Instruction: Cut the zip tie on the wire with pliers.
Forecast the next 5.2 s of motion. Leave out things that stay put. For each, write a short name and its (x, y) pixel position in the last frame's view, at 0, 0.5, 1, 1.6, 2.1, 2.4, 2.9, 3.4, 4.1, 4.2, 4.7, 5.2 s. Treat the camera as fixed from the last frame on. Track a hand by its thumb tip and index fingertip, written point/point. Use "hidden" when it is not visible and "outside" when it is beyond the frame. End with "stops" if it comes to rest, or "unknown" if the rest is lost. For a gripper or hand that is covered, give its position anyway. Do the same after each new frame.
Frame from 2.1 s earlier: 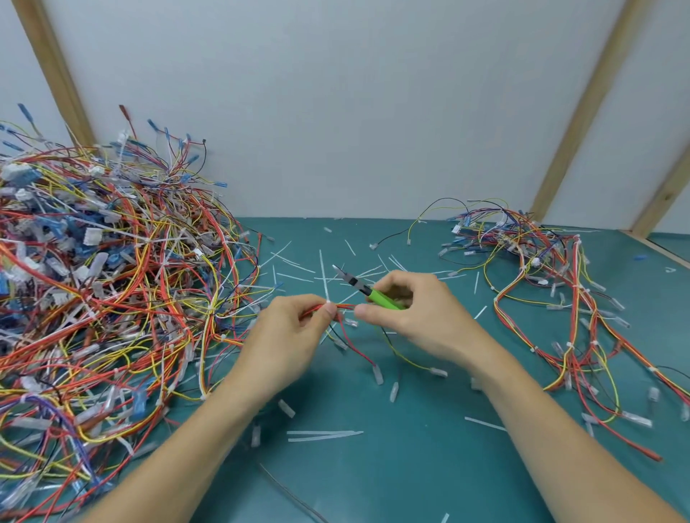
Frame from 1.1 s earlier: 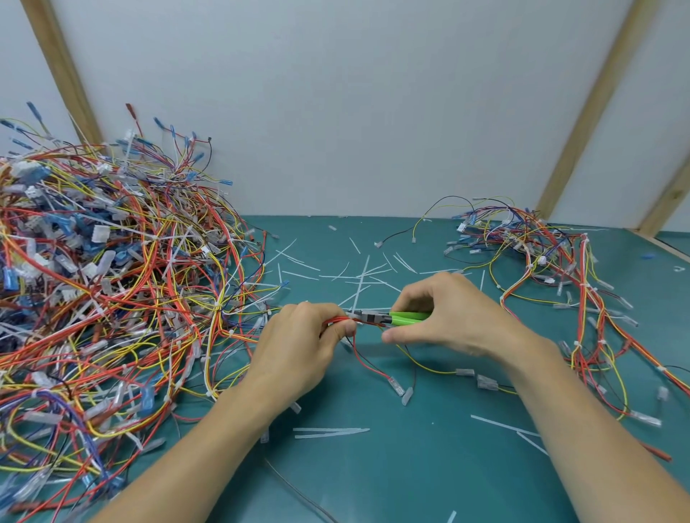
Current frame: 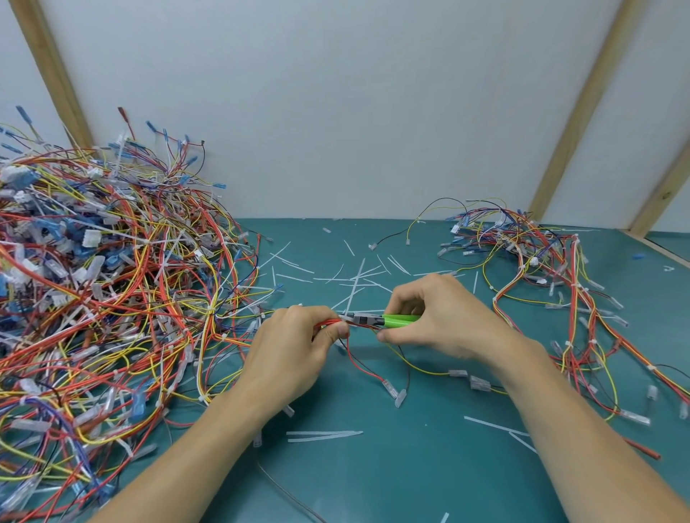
green-handled cutting pliers: (395, 320) (393, 317) (404, 287) (414, 288) (422, 303) (417, 314) (424, 334) stops
red and yellow wire harness: (329, 322) (328, 320) (305, 295) (296, 291) (274, 308) (281, 316) (309, 323) (344, 313) (365, 329) (368, 319) (382, 356) (347, 295)
left hand: (345, 322)/(341, 331) (345, 318)/(343, 331) (315, 288)/(313, 311) (297, 272)/(316, 293) (272, 265)/(293, 279) (283, 270)/(305, 277) (320, 282)/(330, 257) (339, 298)/(352, 290) (357, 335)/(342, 324) (364, 326)/(348, 326) (385, 356)/(370, 364) (337, 296)/(344, 297)
right hand: (376, 336)/(389, 328) (374, 333)/(385, 326) (390, 305)/(394, 304) (390, 302)/(396, 295) (402, 299)/(425, 311) (400, 312)/(425, 307) (317, 317)/(308, 314) (367, 262)/(360, 280) (454, 247)/(455, 269) (481, 241)/(479, 265) (457, 241)/(448, 260) (458, 239)/(467, 221)

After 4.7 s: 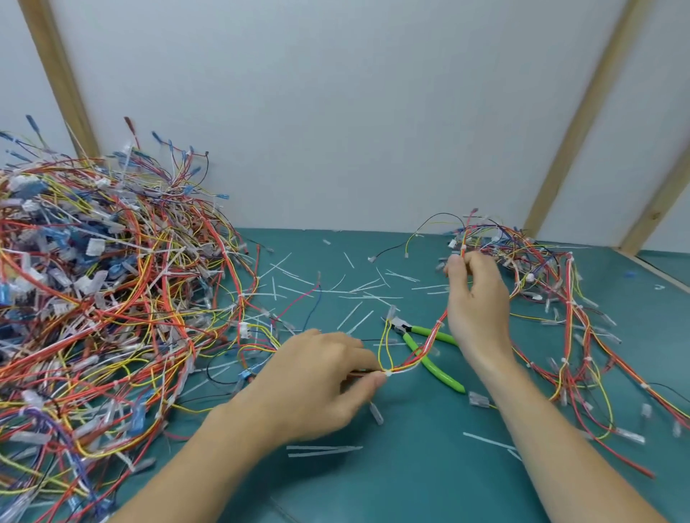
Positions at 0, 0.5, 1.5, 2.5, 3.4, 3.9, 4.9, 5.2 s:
red and yellow wire harness: (383, 371) (350, 309) (405, 285) (329, 335) (401, 284) (429, 275) (342, 302) (352, 262)
left hand: (387, 371)/(370, 378) (340, 311)/(346, 311) (303, 284)/(331, 300) (303, 278)/(313, 273) (314, 298)/(304, 263) (302, 284)/(329, 290) (347, 296)/(352, 306) (324, 217)/(342, 229)
right hand: (456, 258)/(448, 276) (458, 256)/(466, 239) (398, 280)/(399, 280) (326, 330)/(358, 328) (398, 268)/(384, 294) (440, 259)/(419, 261) (346, 305)/(332, 280) (360, 312)/(355, 313)

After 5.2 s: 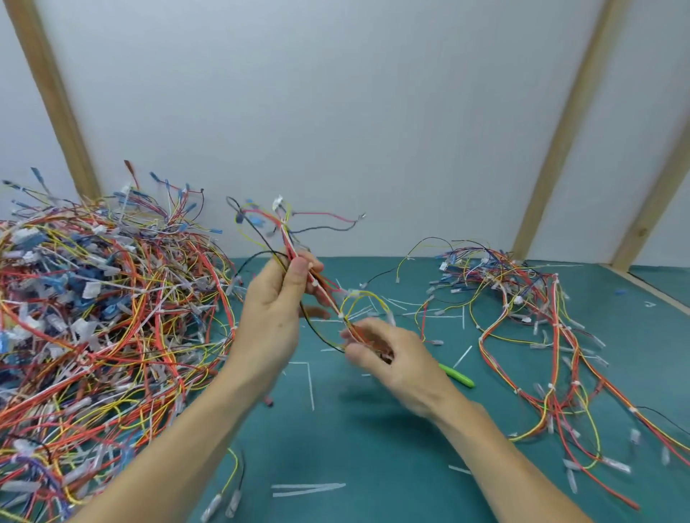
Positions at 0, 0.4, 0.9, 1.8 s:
red and yellow wire harness: (329, 302) (422, 204) (489, 293) (515, 363)
left hand: (303, 258)/(321, 268) (355, 91)/(381, 111) (436, 211)/(442, 227) (449, 322)/(452, 298)
right hand: (342, 347)/(340, 346) (437, 308)/(411, 328) (475, 271)/(481, 307) (497, 299)/(506, 268)

